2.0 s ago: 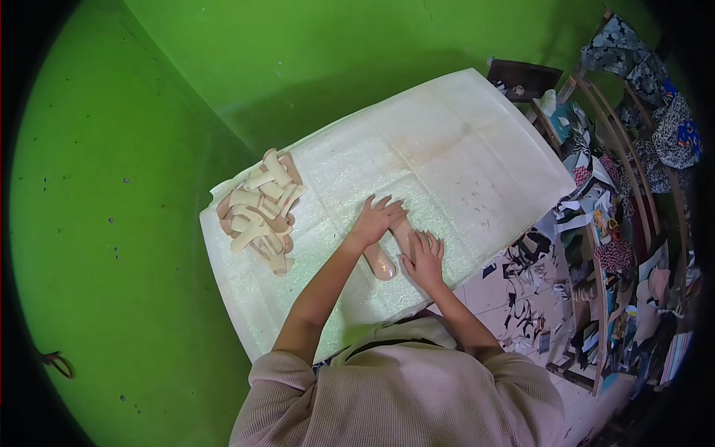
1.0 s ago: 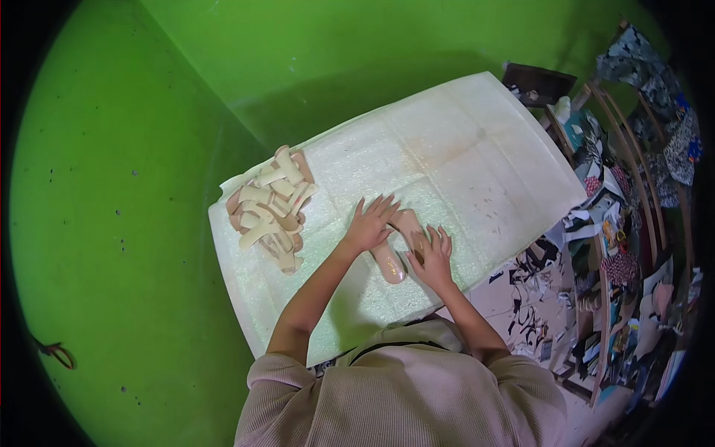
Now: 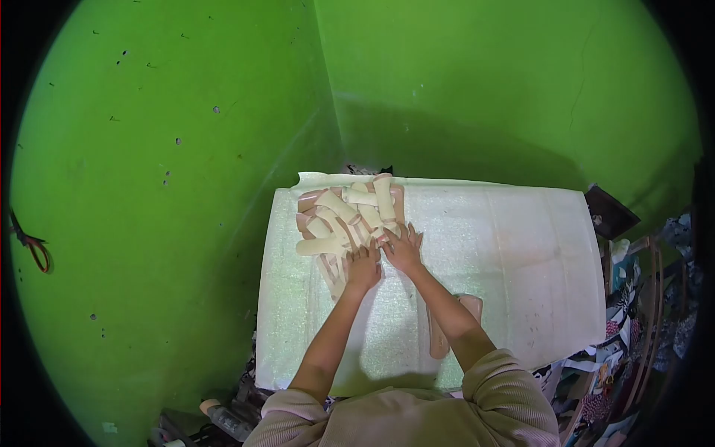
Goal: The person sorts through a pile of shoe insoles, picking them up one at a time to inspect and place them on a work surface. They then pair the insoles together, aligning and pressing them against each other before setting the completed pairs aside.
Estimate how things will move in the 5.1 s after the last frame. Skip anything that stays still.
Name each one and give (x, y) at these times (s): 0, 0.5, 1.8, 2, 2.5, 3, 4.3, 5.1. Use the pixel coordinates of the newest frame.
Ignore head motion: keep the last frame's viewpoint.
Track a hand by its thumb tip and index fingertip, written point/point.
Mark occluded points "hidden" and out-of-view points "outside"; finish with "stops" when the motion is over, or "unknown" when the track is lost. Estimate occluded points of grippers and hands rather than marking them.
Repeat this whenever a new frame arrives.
tan glossy insole: hidden hidden (433, 325) (453, 345) (463, 354) (473, 327) stops
left hand: (379, 268)/(371, 238) (378, 267)/(370, 240) (437, 315)/(436, 305) (456, 335)/(455, 326) (465, 340)/(462, 337) (445, 343)/(465, 315) (444, 342)/(468, 332) (446, 342)/(466, 337)
right hand: (382, 245)/(385, 230) (385, 231)/(389, 218) (451, 360)/(455, 344) (461, 356)/(469, 346) (472, 354)/(475, 347) (483, 325)/(484, 317) stops

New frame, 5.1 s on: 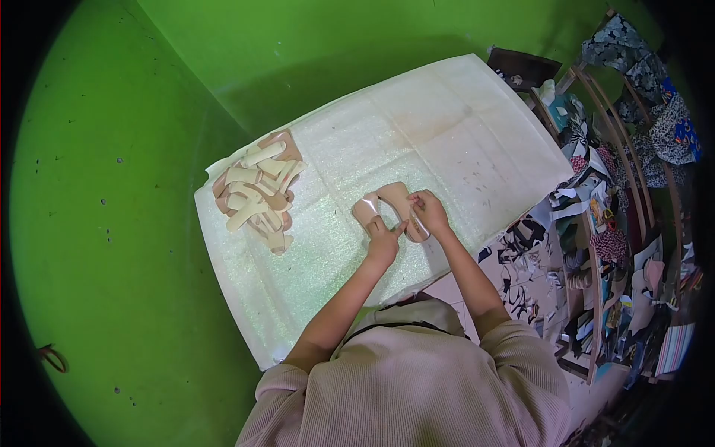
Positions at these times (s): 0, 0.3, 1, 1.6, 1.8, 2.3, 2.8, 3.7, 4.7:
tan glossy insole: hidden hidden hidden hidden hidden hidden hidden (280, 221) (329, 208)
left hand: (390, 238)/(408, 223) (391, 242)/(407, 221) (358, 231)/(351, 198) (286, 242)/(260, 230) (281, 246)/(254, 236) (283, 243)/(261, 232) (263, 230)/(268, 224) (281, 231)/(287, 229) (311, 256)/(304, 249)
right hand: (414, 206)/(411, 198) (414, 207)/(411, 199) (377, 196)/(374, 189) (292, 216)/(284, 206) (285, 209)/(278, 201) (281, 204)/(279, 204) (278, 204)/(275, 205) (299, 229)/(299, 224) (351, 236)/(351, 230)

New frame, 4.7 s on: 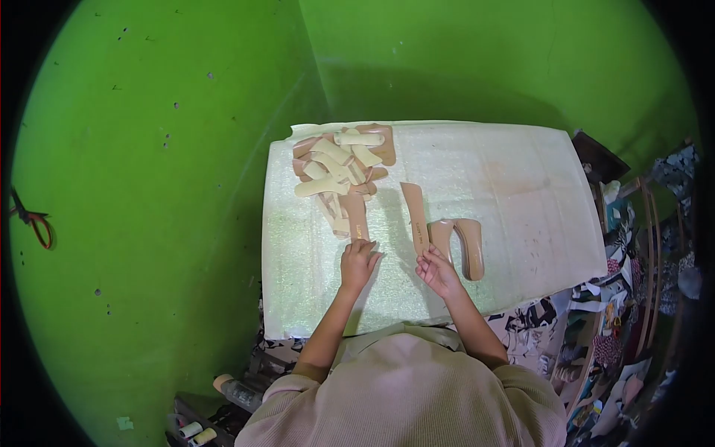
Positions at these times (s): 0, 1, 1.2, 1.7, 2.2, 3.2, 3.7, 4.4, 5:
tan glossy insole: (417, 218) (498, 247) (498, 245) (496, 244) (496, 246) (496, 244) (495, 244) (486, 244) (486, 244)
left hand: (378, 254)/(375, 245) (454, 256)/(456, 217) (452, 256)/(459, 218) (451, 258)/(477, 236) (449, 262)/(478, 247) (446, 260)/(474, 250) (445, 262)/(471, 251) (405, 249)/(401, 223) (360, 246)/(333, 224)
right hand: (426, 252)/(426, 246) (485, 275)/(487, 269) (485, 271)/(485, 266) (481, 273)/(484, 266) (483, 275)/(487, 264) (480, 279)/(483, 267) (476, 282)/(481, 268) (442, 268)/(444, 252) (400, 276)/(398, 261)

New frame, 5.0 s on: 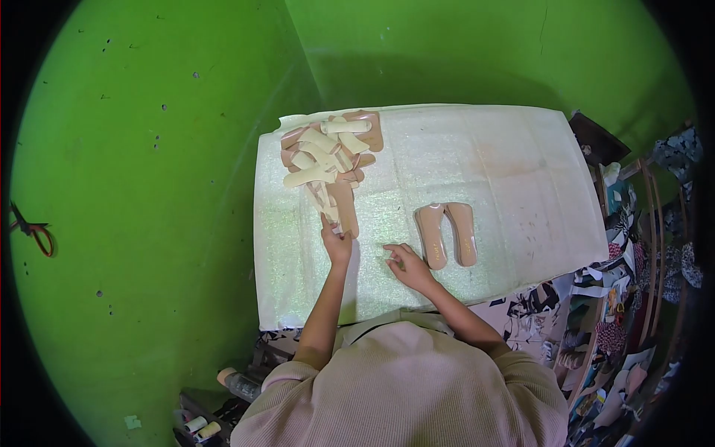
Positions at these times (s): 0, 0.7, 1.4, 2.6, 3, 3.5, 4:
tan glossy insole: (345, 209) (414, 224) (472, 230) (466, 232) stops
left hand: (349, 233)/(321, 213) (410, 255)/(382, 226) (460, 272)/(453, 240) (452, 272)/(461, 260) (450, 271)/(461, 260) stops
right hand: (388, 263)/(386, 247) (425, 235)/(424, 228) (479, 216)/(477, 219) (468, 221)/(471, 220) stops

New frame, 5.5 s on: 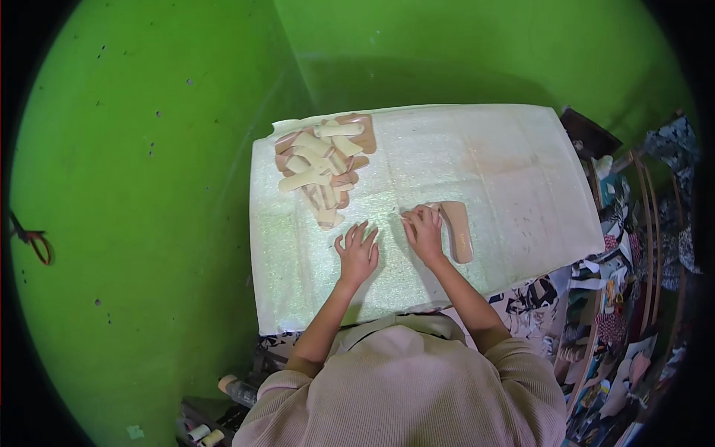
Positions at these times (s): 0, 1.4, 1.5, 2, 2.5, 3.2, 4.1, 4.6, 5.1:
tan glossy insole: hidden (316, 192) (319, 195) (345, 209) (392, 214) (463, 233) stops
left hand: (375, 246)/(376, 231) (314, 199)/(314, 197) (313, 202)/(316, 200) (343, 234)/(346, 232) (375, 225)/(375, 219) (442, 206)/(442, 197) (446, 205)/(448, 199) (445, 207)/(451, 204) (444, 211)/(449, 211)
right hand: (405, 223)/(405, 216) (360, 230)/(360, 226) (362, 227)/(362, 224) (366, 218)/(360, 223) (403, 234)/(402, 234) (472, 253)/(476, 252) (469, 246)/(471, 249) stops

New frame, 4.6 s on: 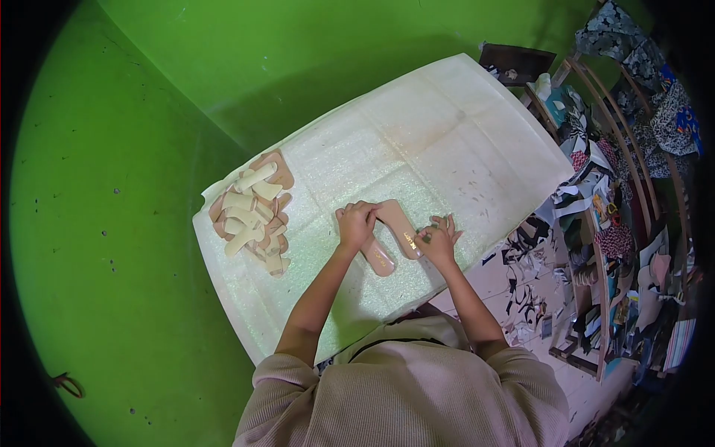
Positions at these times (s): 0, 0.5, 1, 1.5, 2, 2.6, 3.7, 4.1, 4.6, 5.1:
tan insole with cream underside: (241, 216) (241, 216) (241, 216) (241, 216) (241, 216) (241, 216) (249, 224) (281, 257) (291, 272) (305, 261)
left hand: (373, 213)/(378, 208) (376, 217)/(380, 215) (371, 216)/(379, 214) (343, 248)/(343, 233) (291, 283)/(281, 273) (273, 265)/(262, 256) (263, 249)/(257, 242) (269, 252)/(263, 239) (271, 251)/(264, 239) (260, 256)/(279, 247)
right hand: (415, 240)/(420, 241) (415, 241)/(421, 242) (414, 243)/(412, 235) (388, 250)/(386, 239) unknown

